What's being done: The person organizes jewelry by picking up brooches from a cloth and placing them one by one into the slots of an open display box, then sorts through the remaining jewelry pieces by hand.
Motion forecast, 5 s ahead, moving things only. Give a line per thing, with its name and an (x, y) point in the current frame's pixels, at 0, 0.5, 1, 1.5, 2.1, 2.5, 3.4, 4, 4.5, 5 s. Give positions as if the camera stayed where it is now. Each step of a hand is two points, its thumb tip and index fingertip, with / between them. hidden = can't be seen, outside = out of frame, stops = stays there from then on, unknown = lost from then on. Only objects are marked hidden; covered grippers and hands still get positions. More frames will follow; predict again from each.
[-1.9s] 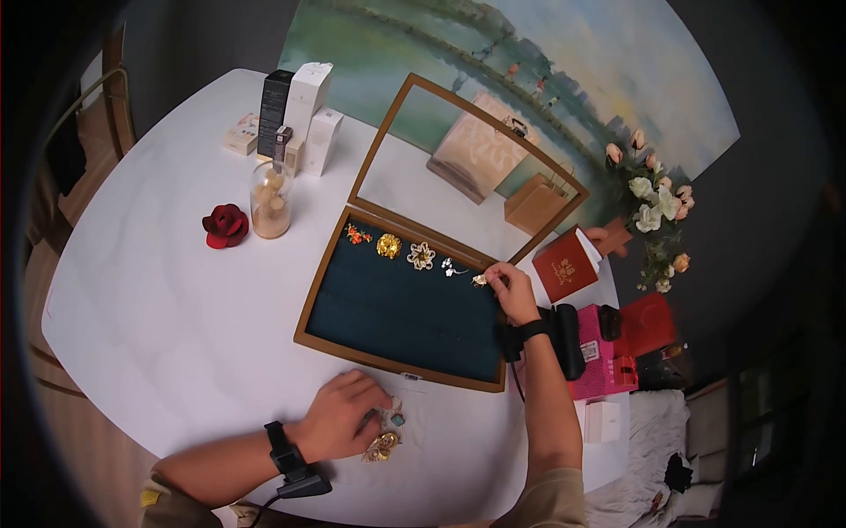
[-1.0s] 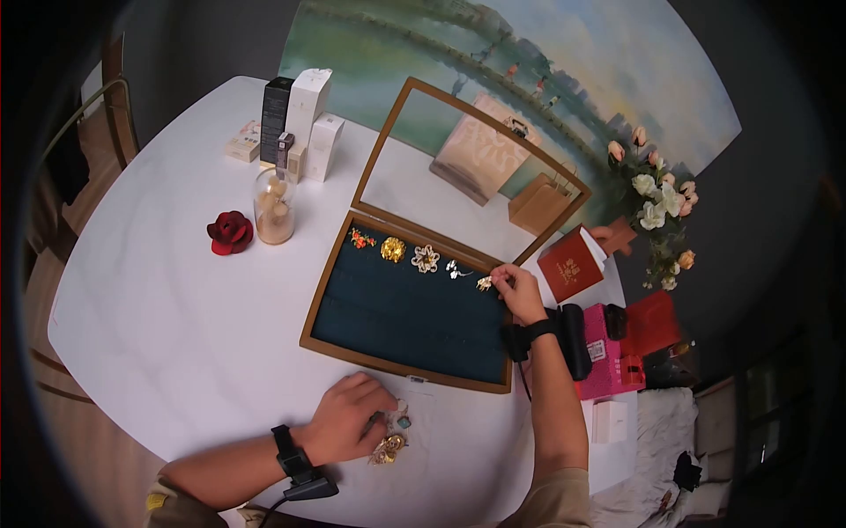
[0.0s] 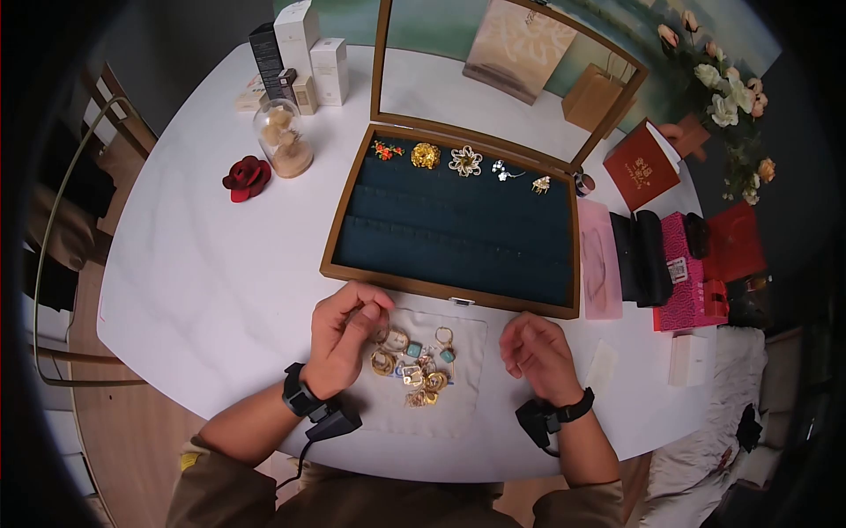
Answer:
left hand: (370, 313)/(389, 313) (376, 316)/(365, 337) (376, 305)/(372, 327) (360, 315)/(384, 317) (380, 318)/(385, 308) (384, 322)/(390, 310) (423, 403)/(429, 399) (426, 372)/(428, 363) (388, 338)/(405, 336) (370, 322)/(389, 325)
right hand: (526, 325)/(509, 341) (517, 332)/(501, 341) (514, 331)/(499, 340) stops

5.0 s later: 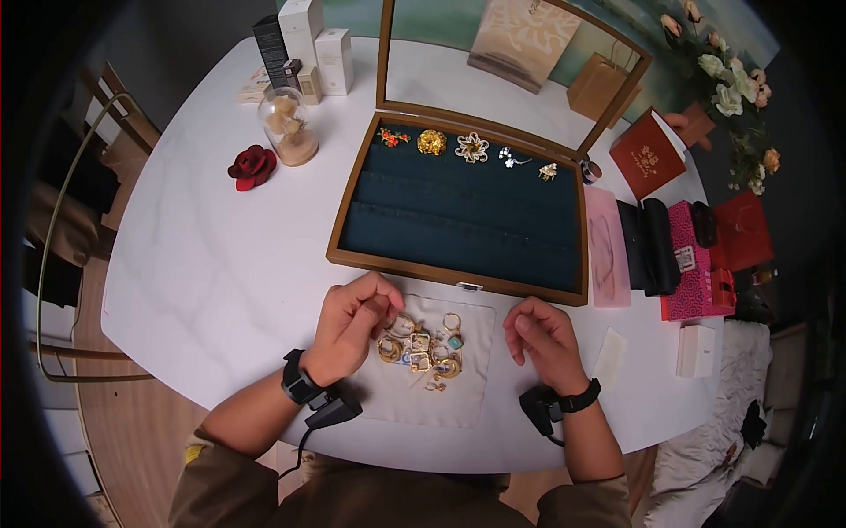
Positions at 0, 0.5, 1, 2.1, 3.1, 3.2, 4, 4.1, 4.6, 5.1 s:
pale gold hoop earring: (403, 325) (403, 325) (403, 325) (403, 325) (403, 325) (403, 325) (403, 318) (411, 330) (455, 343) (478, 346)
left hand: (376, 307)/(396, 310) (405, 345)/(424, 322) (405, 360)/(410, 352) (392, 350)/(399, 327) (386, 339)/(391, 311) (389, 339)/(394, 313) (387, 317)/(390, 314) (390, 323)/(394, 321) (388, 325)/(387, 307) (385, 324)/(386, 314)

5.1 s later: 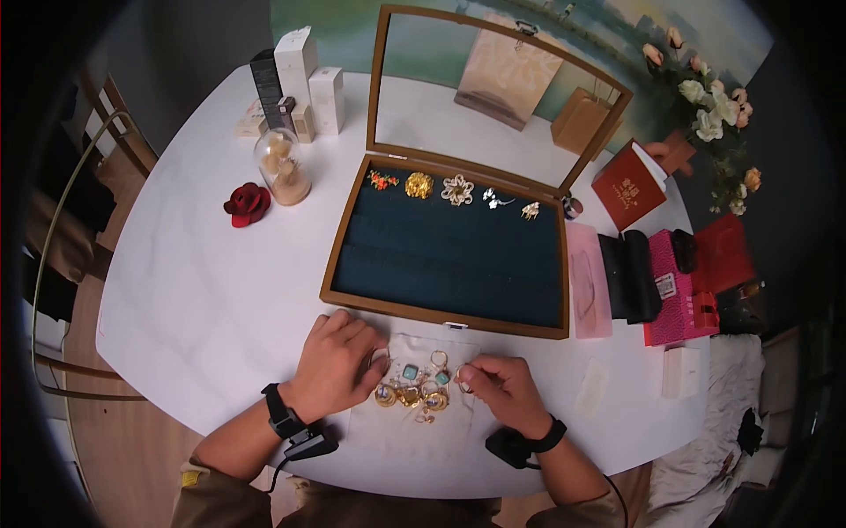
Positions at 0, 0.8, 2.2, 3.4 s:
pale gold hoop earring: (464, 380) (460, 381) (465, 376) (387, 349)
pale gold hoop earring: (381, 358) hidden (433, 366) (378, 362)
left hand: (376, 361)/(376, 352) (380, 367)/(385, 361) (426, 371)/(434, 362) (379, 374)/(378, 367)
right hand: (463, 371)/(460, 381) (460, 373)/(458, 380) (462, 376)/(464, 384) (387, 344)/(396, 351)

